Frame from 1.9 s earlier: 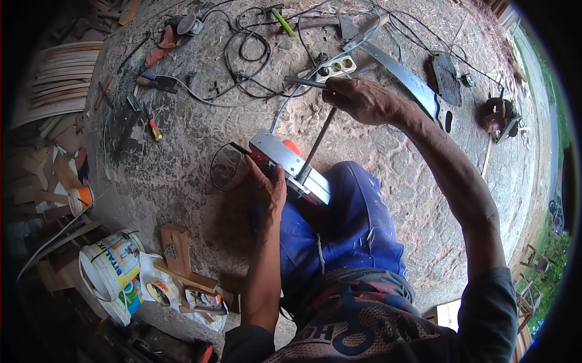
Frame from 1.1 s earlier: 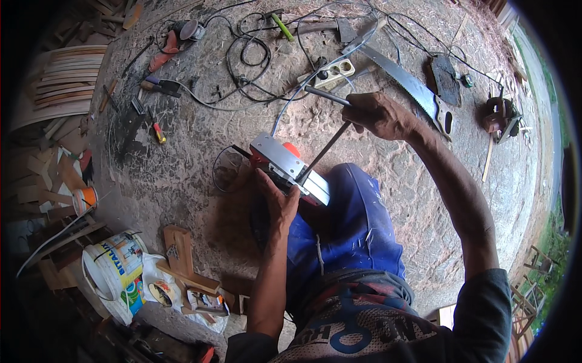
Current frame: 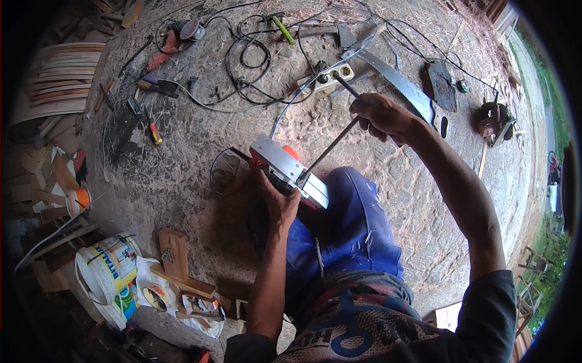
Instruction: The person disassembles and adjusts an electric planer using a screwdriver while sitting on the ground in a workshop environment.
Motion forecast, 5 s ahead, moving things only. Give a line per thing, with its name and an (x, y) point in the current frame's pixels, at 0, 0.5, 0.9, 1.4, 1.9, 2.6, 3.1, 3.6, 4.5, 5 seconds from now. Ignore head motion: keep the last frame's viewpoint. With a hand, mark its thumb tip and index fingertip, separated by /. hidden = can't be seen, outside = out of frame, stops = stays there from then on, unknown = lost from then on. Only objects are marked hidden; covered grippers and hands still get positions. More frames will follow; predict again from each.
metal T-handle socket wrench: (344, 133) (335, 133) (332, 133) (335, 134) (342, 133) (340, 136) (351, 136) (352, 138) (352, 137) (342, 133)
left hand: (293, 190)/(258, 165) (293, 185)/(257, 165) (281, 168)/(252, 159) (279, 167)/(250, 161) (279, 172)/(247, 162) (291, 193)/(255, 176) (293, 191)/(258, 176) (294, 191)/(259, 175) (292, 180)/(257, 168) (291, 179)/(253, 167)
right hand: (355, 106)/(356, 117) (335, 102)/(349, 109) (333, 102)/(349, 107) (339, 103)/(352, 106) (353, 116)/(350, 113) (352, 119)/(350, 119) (366, 112)/(370, 121) (368, 113)/(373, 128) (364, 111)/(373, 111) (353, 106)/(355, 107)

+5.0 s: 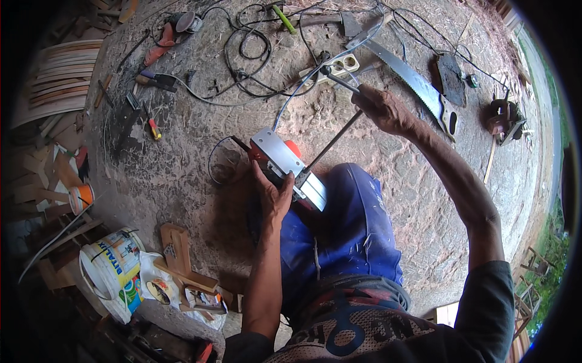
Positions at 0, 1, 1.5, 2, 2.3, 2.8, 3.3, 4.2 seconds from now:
red electric planer with metal sole: (287, 170) (289, 171) (335, 205) (363, 208) (374, 206) (366, 196) (360, 191) (357, 192)
metal T-handle socket wrench: (346, 129) (376, 141) (402, 171) stops
left hand: (292, 175)/(253, 162) (283, 180)/(271, 170) (297, 205)/(309, 194) (325, 209)/(361, 200) (336, 199)/(346, 182) (336, 184)/(339, 189) (324, 183)/(333, 187) (327, 180)/(326, 181)
right hand: (357, 101)/(359, 101) (403, 142)/(398, 147) (382, 171)/(366, 133) (392, 176)/(383, 174) (394, 187)/(386, 181) (388, 166)/(377, 170) (382, 161)/(370, 165) (383, 165)/(377, 157)

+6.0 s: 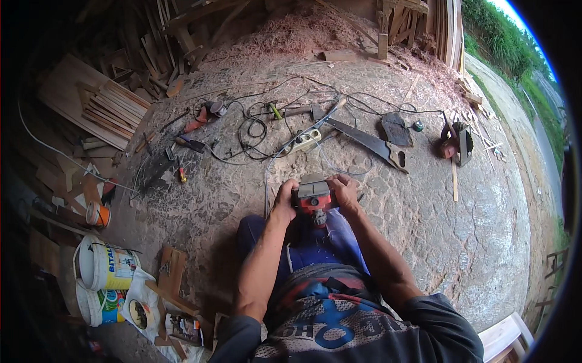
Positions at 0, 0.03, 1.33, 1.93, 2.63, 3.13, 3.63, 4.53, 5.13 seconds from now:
red electric planer with metal sole: (314, 197) (313, 198) (249, 210) (218, 252) (220, 250) stops
left hand: (296, 182)/(297, 188) (297, 182)/(297, 188) (223, 205)/(227, 209) (193, 252)/(197, 250) (195, 252)/(200, 250) (196, 250)/(199, 250) stops
right hand: (329, 180)/(327, 184) (329, 180)/(327, 184) (259, 187)/(256, 191) (216, 225)/(214, 228) (219, 223)/(216, 225) stops

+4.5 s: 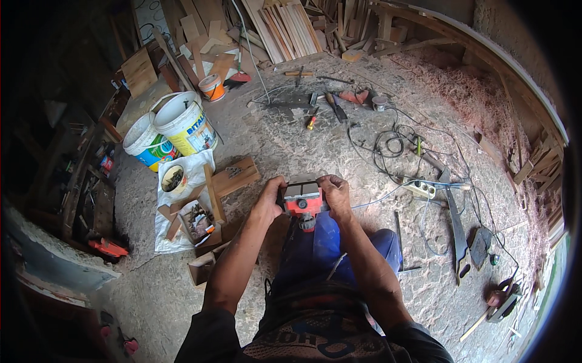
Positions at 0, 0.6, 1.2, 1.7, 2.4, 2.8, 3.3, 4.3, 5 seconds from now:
red electric planer with metal sole: (302, 201) (304, 200) (304, 199) (303, 201) (301, 213) (292, 217) (291, 219) (293, 224) (293, 227)
left hand: (287, 182)/(285, 186) (288, 181)/(286, 185) (288, 184)/(284, 187) (288, 182)/(285, 186) (281, 204)/(277, 196) (284, 220)/(275, 206) (282, 219)/(277, 208) (287, 224)/(288, 210) (290, 228)/(290, 209)
right hand: (322, 181)/(318, 182) (323, 181)/(319, 182) (323, 183)/(319, 184) (323, 181)/(319, 182) (323, 217)/(320, 215) (301, 218)/(296, 212) (296, 223)/(297, 221) (287, 227)/(291, 224) (286, 232)/(288, 226)

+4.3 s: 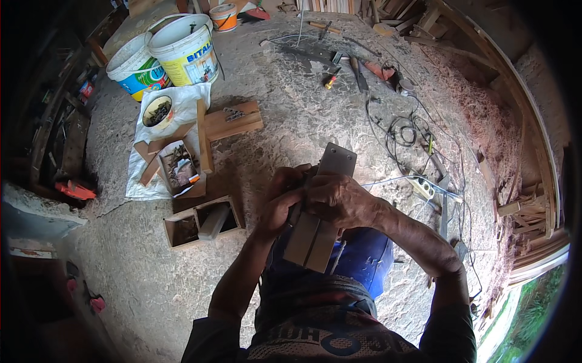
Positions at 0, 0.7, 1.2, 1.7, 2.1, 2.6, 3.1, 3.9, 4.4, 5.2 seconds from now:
left hand: (313, 207)/(315, 188) (315, 212)/(319, 188) (303, 220)/(307, 187) (307, 201)/(312, 174) (306, 194)/(317, 174) (304, 199)/(315, 178) (305, 196)/(318, 172) (302, 196)/(313, 171) (303, 199)/(313, 175) (308, 201)/(315, 183)
right hand: (312, 210)/(317, 208) (311, 217)/(315, 210) (335, 223)/(336, 216) (338, 230)/(339, 223) (338, 230)/(338, 222) (340, 229)/(338, 219) (342, 231)/(332, 222) (326, 219)/(322, 208) (321, 218)/(322, 208) (326, 219)/(322, 197)

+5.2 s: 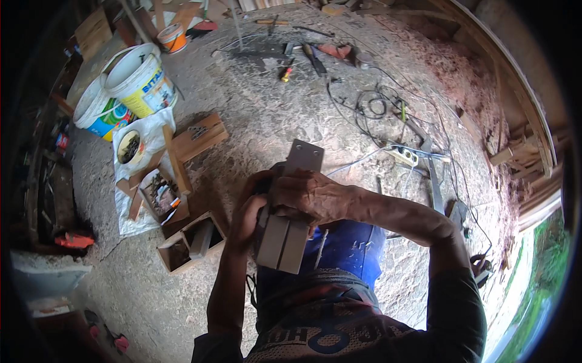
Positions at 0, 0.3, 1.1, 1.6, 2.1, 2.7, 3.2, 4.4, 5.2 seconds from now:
red electric planer with metal sole: (289, 207) (287, 204) (291, 202) (286, 201) (287, 201) (286, 199) (289, 202) (283, 182) (294, 165)
metal T-handle socket wrench: (379, 186) (379, 186) (434, 212) (433, 180) (328, 140) (299, 146) (279, 164) (386, 269) (395, 254)
left hand: (270, 202)/(274, 183) (247, 202)/(256, 176) (261, 195)/(271, 173) (259, 196)/(271, 172) (258, 197)/(265, 173) (258, 198)/(264, 181) (261, 202)/(264, 177) (257, 171)/(260, 158) (267, 147)/(273, 151)
right hand: (293, 216)/(283, 195) (387, 193)/(388, 195) (431, 212)/(423, 209) (469, 125)/(461, 100) (414, 34)/(360, 14) (342, 34)/(313, 21) (306, 24)/(278, 27) (391, 233)/(394, 224) (318, 147)/(309, 149)

